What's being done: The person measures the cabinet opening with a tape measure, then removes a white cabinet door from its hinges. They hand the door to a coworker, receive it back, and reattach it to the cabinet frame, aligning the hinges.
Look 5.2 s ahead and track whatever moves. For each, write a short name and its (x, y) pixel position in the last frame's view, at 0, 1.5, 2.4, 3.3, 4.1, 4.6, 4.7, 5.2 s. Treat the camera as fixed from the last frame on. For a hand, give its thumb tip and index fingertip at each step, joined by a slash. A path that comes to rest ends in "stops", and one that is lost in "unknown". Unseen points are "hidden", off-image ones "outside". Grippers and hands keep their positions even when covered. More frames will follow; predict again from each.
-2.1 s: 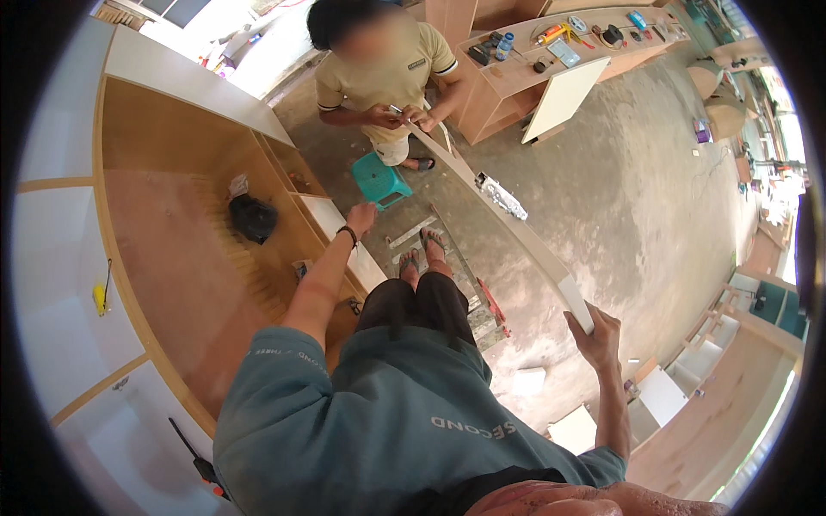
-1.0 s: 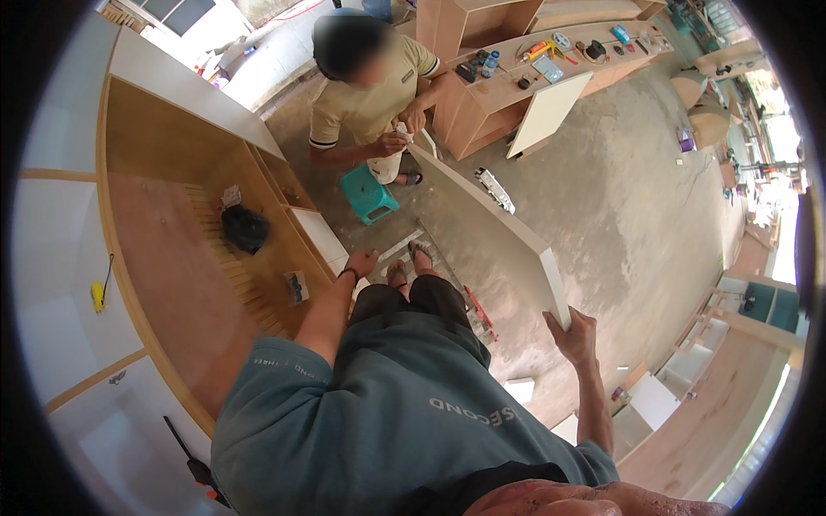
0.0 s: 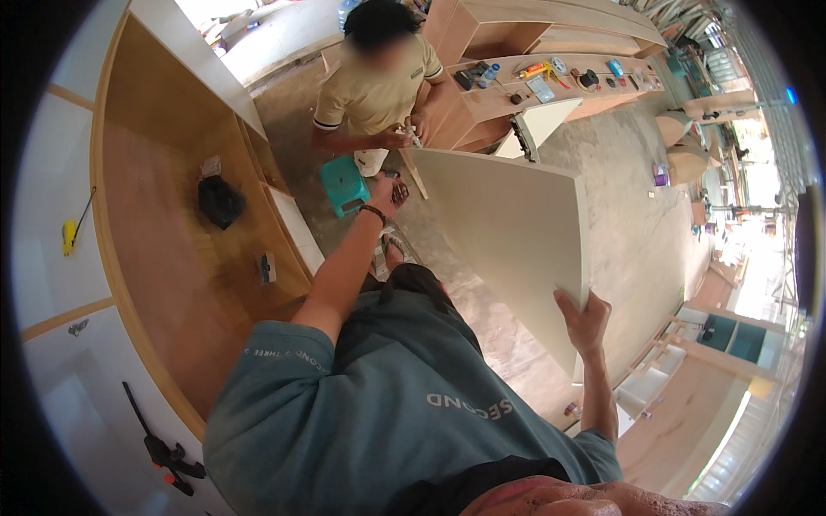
white cabinet door with metal hinges: (510, 235) (485, 258) (354, 242) (230, 191) (119, 157) (106, 75) (86, 77) hidden
left hand: (394, 177)/(402, 178) (408, 217)/(418, 236) (308, 210)/(312, 212) (195, 276)/(185, 237) (200, 460)/(134, 472) (116, 354)/(85, 376) (109, 343)/(82, 365) (95, 319)/(79, 335)
right hand: (562, 293)/(566, 288) (558, 299)/(559, 284) (444, 316)/(429, 288) (330, 191)/(320, 202) (316, 94)/(301, 94) (374, 28)/(361, 25) (372, 15)/(368, 5) outside

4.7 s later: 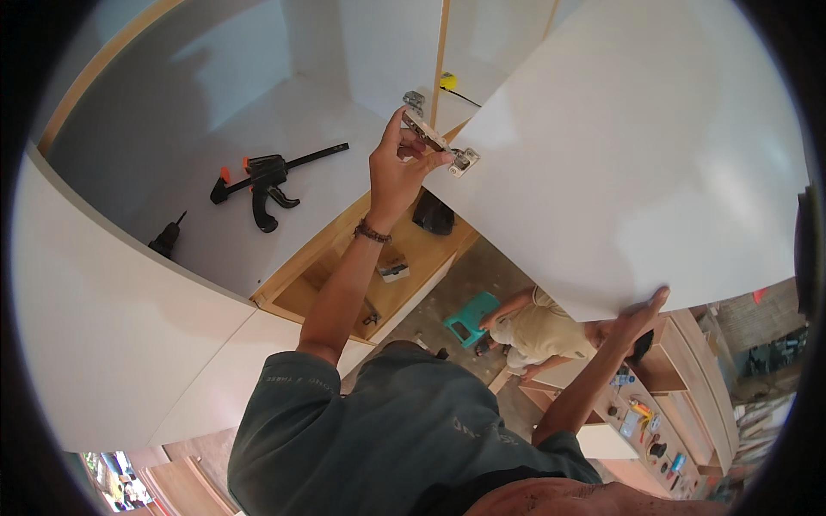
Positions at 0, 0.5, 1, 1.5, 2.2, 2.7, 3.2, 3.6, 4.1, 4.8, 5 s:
white cabinet door with metal hinges: (632, 148) (617, 108) (610, 89) (605, 78) (596, 66) (590, 69) (592, 74) (586, 87) (582, 91) (612, 15) (622, 15)
left hand: (452, 157)/(410, 110) (437, 131)/(403, 101) (438, 125)/(403, 101) (435, 123)/(401, 99) (435, 122)/(397, 97) (437, 118)/(407, 98) (435, 120)/(402, 98) (435, 119)/(406, 99) (436, 122)/(396, 99) (430, 142)/(389, 121) (434, 147)/(396, 126)
right hand: (666, 287)/(663, 278) (675, 234)/(671, 236) (671, 209)/(672, 213) (674, 193)/(677, 201) (674, 175)/(677, 184) (676, 176)/(673, 181) (681, 187)/(676, 192) (684, 194)/(677, 199) (686, 195)/(681, 196) (661, 196)/(670, 199) (660, 204)/(672, 205)

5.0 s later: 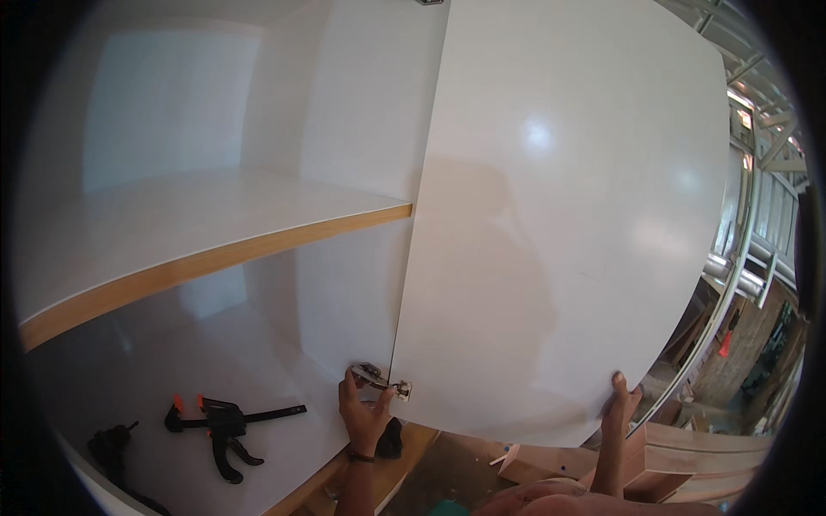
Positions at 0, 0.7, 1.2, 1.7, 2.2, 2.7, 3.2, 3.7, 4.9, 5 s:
white cabinet door with metal hinges: (561, 219) (578, 224) (555, 306) (538, 314) (537, 319) (529, 329) (530, 330) (530, 331) (511, 352) (511, 358)
left hand: (392, 390)/(353, 370) (393, 389)/(351, 365) (396, 375)/(355, 347) (386, 363)/(360, 344) (387, 362)/(360, 347) (387, 363)/(355, 350) (387, 366)/(358, 348) (387, 362)/(359, 346) (383, 364)/(352, 350) (381, 369)/(347, 351)
right hand: (616, 376)/(625, 367) (622, 397)/(634, 394) (650, 376)/(645, 377) (647, 367)/(642, 369) (649, 369)/(643, 369) (653, 379)/(648, 382) (658, 381)/(654, 380) (661, 385)/(656, 383) (654, 398)/(662, 388) (652, 396)/(661, 385)

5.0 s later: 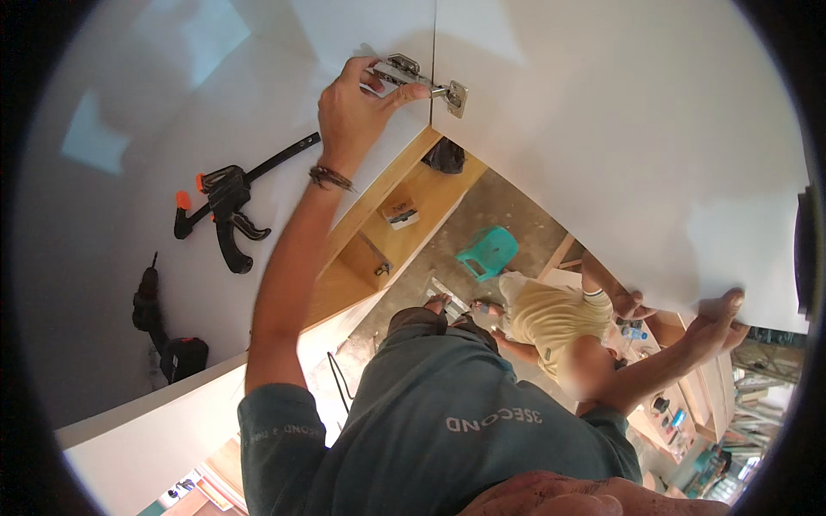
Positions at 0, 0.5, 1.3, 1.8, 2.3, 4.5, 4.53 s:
white cabinet door with metal hinges: (626, 123) (622, 127) (619, 127) (624, 134) (619, 135) (649, 102) (648, 96)
left hand: (426, 93)/(377, 71) (436, 97)/(394, 73) (444, 98)/(396, 77) (444, 92)/(393, 71) (439, 86)/(391, 68) (757, 317)/(777, 278) (761, 337)/(782, 304)
right hand: (737, 296)/(746, 287) (746, 309)/(745, 302) (753, 321)/(752, 305) (750, 329)/(751, 318) (758, 321)/(756, 305) (739, 303)/(747, 298) (737, 302)/(746, 297)

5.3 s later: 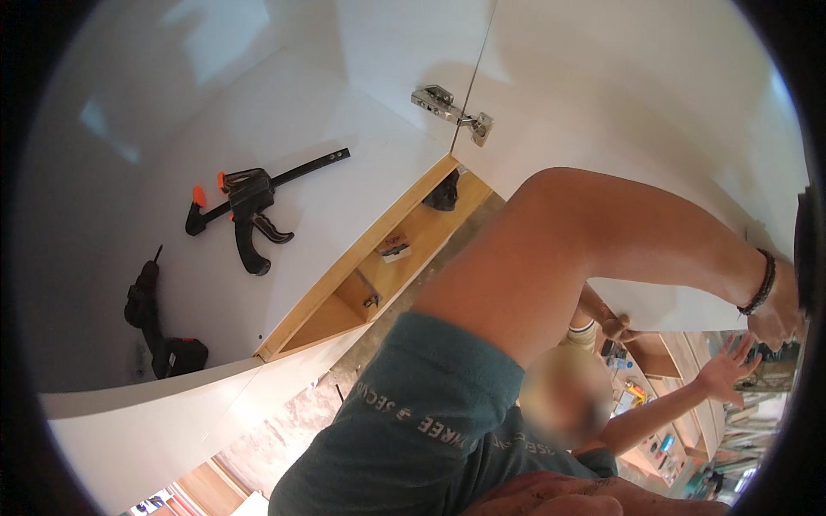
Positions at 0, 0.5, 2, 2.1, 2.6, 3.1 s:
white cabinet door with metal hinges: (645, 129) (647, 130) (680, 63) (687, 44) (726, 64) hidden
left hand: (774, 346)/(782, 331) (770, 360)/(775, 350) (386, 43)/(368, 37) (387, 46)/(367, 39) unknown
right hand: (752, 399)/(759, 344) (737, 328)/(740, 308) (697, 309)/(715, 303) (708, 295)/(723, 291) (776, 269)/(775, 253) (776, 260)/(773, 246)

